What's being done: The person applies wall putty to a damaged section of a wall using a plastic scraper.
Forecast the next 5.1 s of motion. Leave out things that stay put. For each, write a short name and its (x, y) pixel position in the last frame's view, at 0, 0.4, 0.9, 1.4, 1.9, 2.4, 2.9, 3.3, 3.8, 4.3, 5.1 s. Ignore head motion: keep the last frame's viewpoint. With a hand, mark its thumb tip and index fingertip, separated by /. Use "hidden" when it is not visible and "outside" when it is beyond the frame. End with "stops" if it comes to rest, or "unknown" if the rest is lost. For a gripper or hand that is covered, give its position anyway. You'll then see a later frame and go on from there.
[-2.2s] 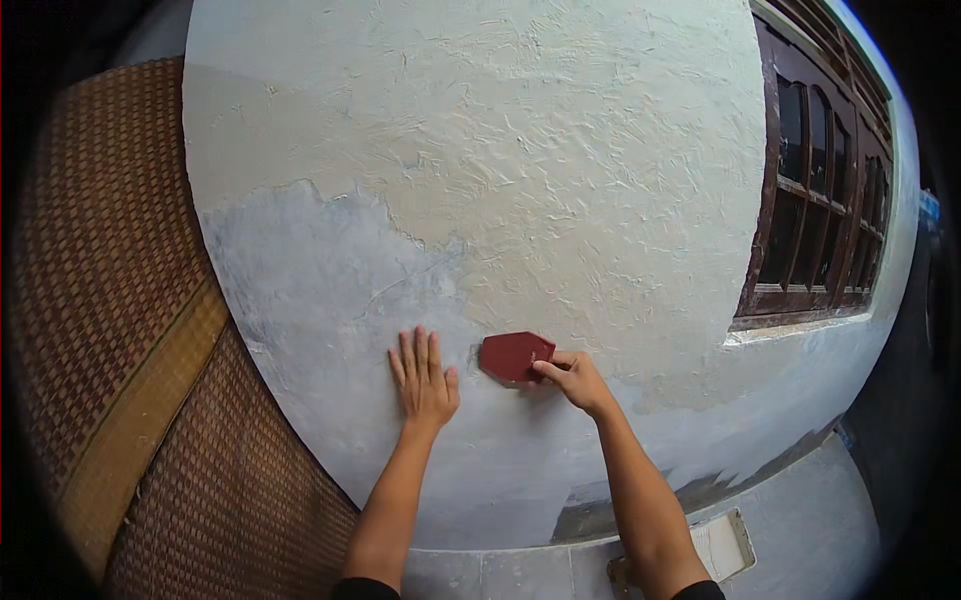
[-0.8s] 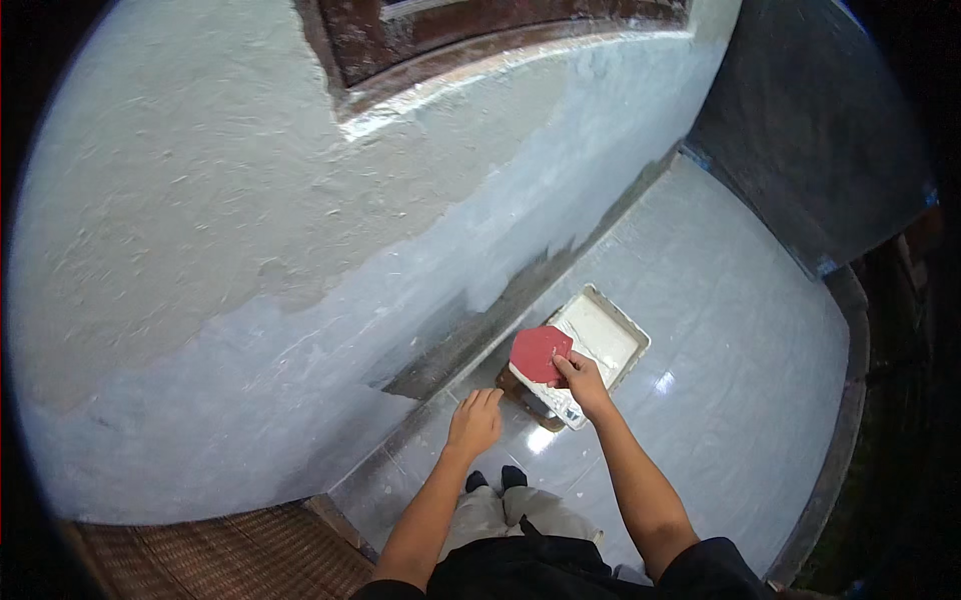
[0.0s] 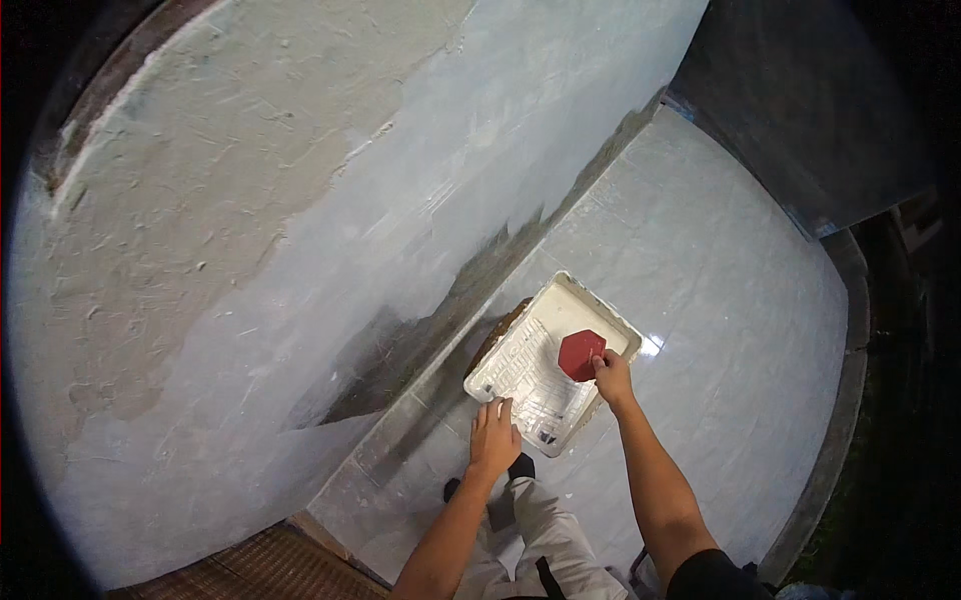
red plastic scraper: (581, 355) (568, 328) (562, 318) (557, 321) (548, 338) (564, 318) (556, 328) (570, 314) (564, 314) (559, 331) (570, 333)
left hand: (514, 429)/(508, 400) (520, 414)/(510, 385) (519, 401)/(509, 371) (525, 401)/(515, 372) (513, 406)/(501, 377) (506, 406)/(494, 379) unknown
right hand: (593, 356)/(592, 358) (579, 325)/(582, 324) (574, 311)/(576, 309) (568, 314)/(571, 315) (560, 330)/(560, 336) (576, 317)/(576, 317) (570, 324)/(572, 328) (584, 309)/(585, 306) (574, 306)/(575, 302) (571, 322)/(572, 327) (589, 326)/(579, 329)

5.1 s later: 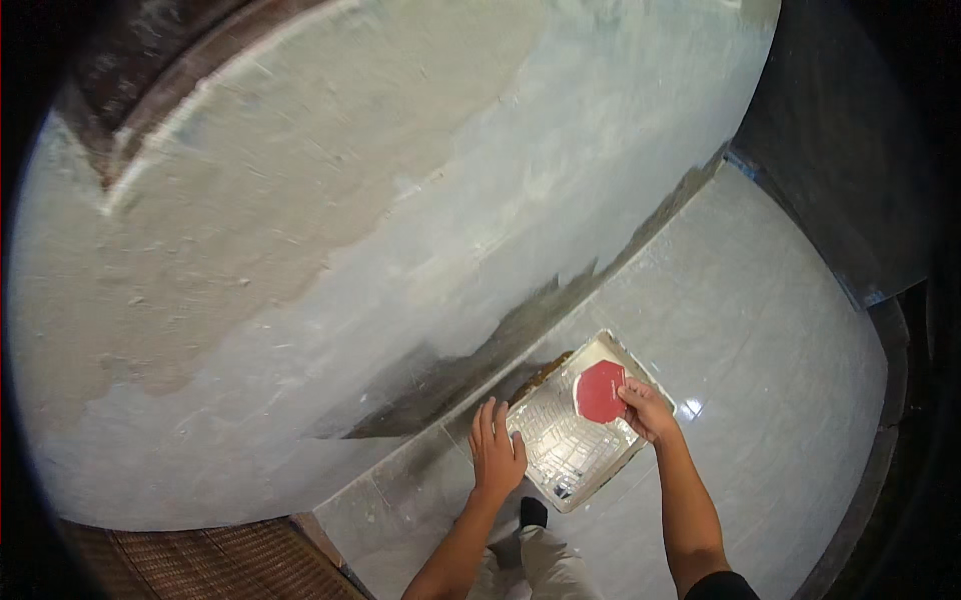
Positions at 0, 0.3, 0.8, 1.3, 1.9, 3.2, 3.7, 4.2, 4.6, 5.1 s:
red plastic scraper: (601, 391) (630, 372) (677, 342) (583, 427) (102, 454) hidden hidden hidden hidden hidden
left hand: (516, 437)/(503, 406) (504, 422)/(486, 385) (496, 407)/(474, 359) (343, 449)/(274, 408) (139, 492)/(94, 477) unknown
right hand: (621, 387)/(610, 389) (653, 375)/(639, 357) (694, 365)/(705, 348) (647, 439)/(678, 467) (134, 464)/(110, 481) unknown

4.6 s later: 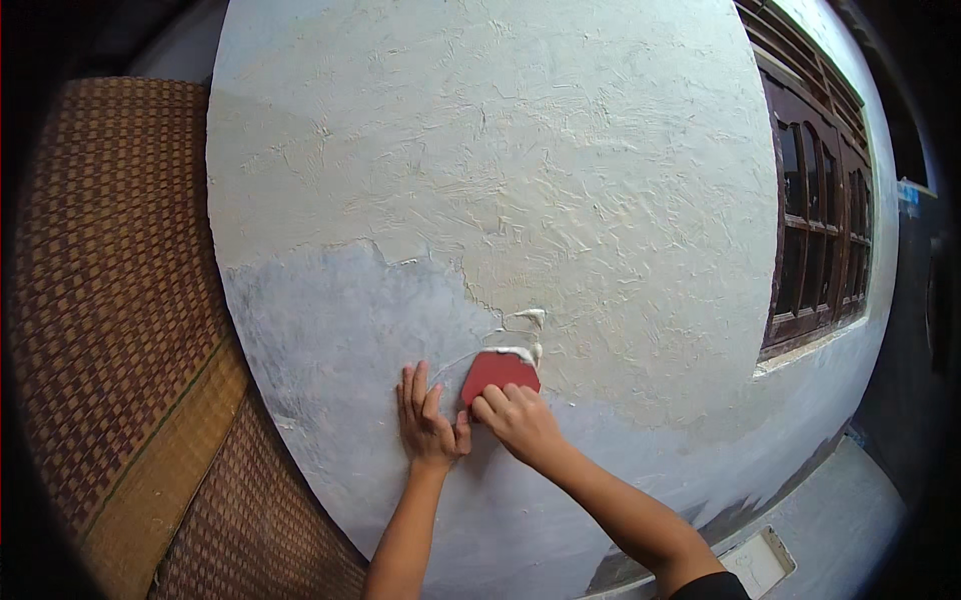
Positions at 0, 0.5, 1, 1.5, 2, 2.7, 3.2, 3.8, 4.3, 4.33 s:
red plastic scraper: (500, 381) (538, 353) (516, 386) (515, 396) (588, 343) (560, 318) (551, 291) (548, 316) (548, 306) (547, 318)
right hand: (487, 417)/(485, 408) (552, 376)/(563, 364) (508, 405)/(514, 392) (508, 410)/(510, 406) (617, 347)/(617, 334) (575, 301)/(570, 287) (565, 290)/(562, 276) (561, 303)/(556, 290) (562, 302)/(557, 286) (560, 311)/(553, 293)

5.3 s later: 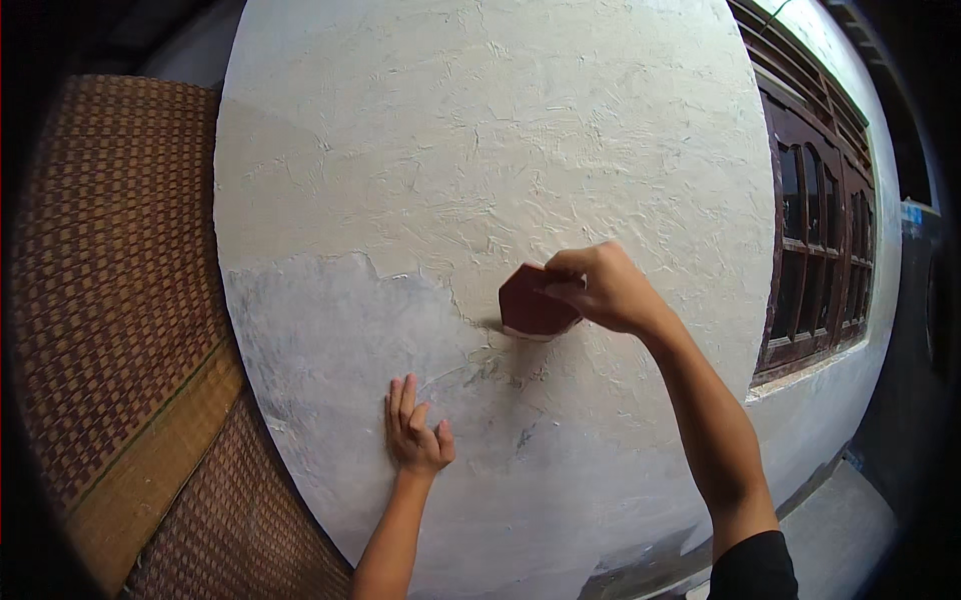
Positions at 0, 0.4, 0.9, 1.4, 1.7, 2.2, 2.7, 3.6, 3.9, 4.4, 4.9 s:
red plastic scraper: (541, 301) (551, 268) (531, 281) (550, 302) (574, 304) (569, 311) (574, 367) (579, 347) (580, 347) (582, 339) (577, 337)
right hand: (557, 282)/(555, 266) (559, 268)/(553, 253) (543, 269)/(537, 254) (570, 291)/(568, 275) (598, 305)/(597, 292) (601, 310)/(597, 299) (603, 367)/(601, 356) (595, 354)/(595, 339) (599, 350)/(600, 336) (601, 343)/(600, 331) (597, 339)/(596, 325)

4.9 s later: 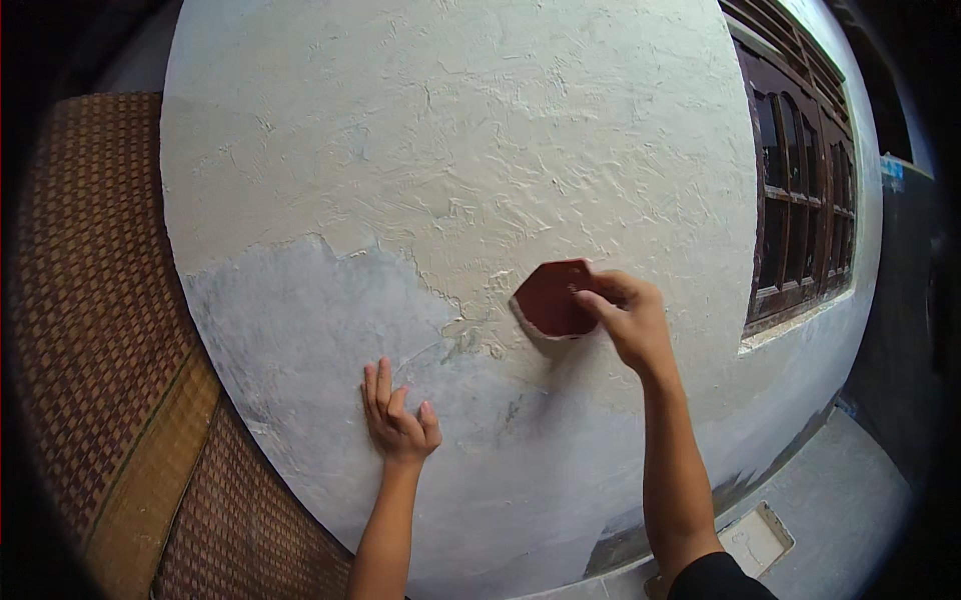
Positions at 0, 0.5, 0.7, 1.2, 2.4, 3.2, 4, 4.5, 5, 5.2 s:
red plastic scraper: (556, 300) (529, 307) (530, 302) (550, 297) (558, 285) (539, 294) (691, 364) (796, 472) (761, 553) (752, 549)
left hand: (421, 403)/(404, 389) (423, 400)/(402, 381) (422, 401)/(399, 380) (421, 401)/(402, 382) (428, 403)/(412, 385) (461, 415)/(448, 397) (633, 463)/(638, 443) (732, 533)/(738, 524) (716, 574)/(721, 563) (712, 572)/(716, 560)
right hand: (578, 300)/(575, 285) (559, 303)/(557, 289) (563, 294)/(561, 281) (579, 295)/(576, 283) (578, 284)/(577, 271) (560, 287)/(557, 271) (713, 358)/(706, 351) (805, 472)/(802, 474) (767, 552)/(766, 553) (760, 548)/(759, 548)

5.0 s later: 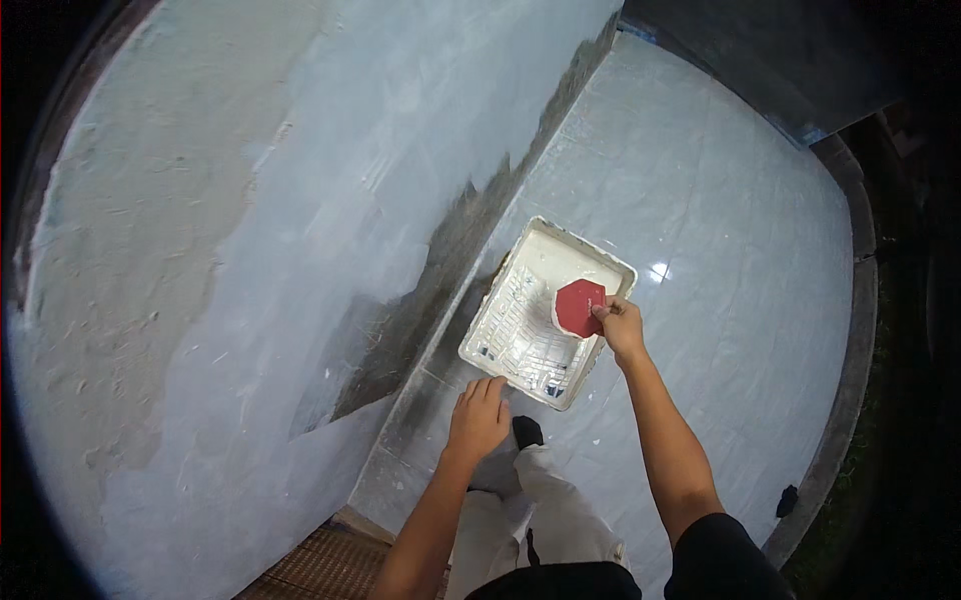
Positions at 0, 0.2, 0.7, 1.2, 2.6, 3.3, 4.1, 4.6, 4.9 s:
red plastic scraper: (580, 307) (565, 292) (542, 270) (537, 286) (446, 305) (143, 563) hidden hidden hidden
left hand: (502, 403)/(500, 379) (498, 389)/(495, 365) (496, 380)/(492, 358) (492, 382)/(486, 360) (375, 401)/(348, 373) (182, 583)/(154, 578) unknown
right hand: (591, 305)/(590, 305) (577, 289)/(578, 286) (554, 265)/(554, 261) (546, 280)/(546, 278) (474, 295)/(463, 286) (149, 572)/(138, 551) unknown

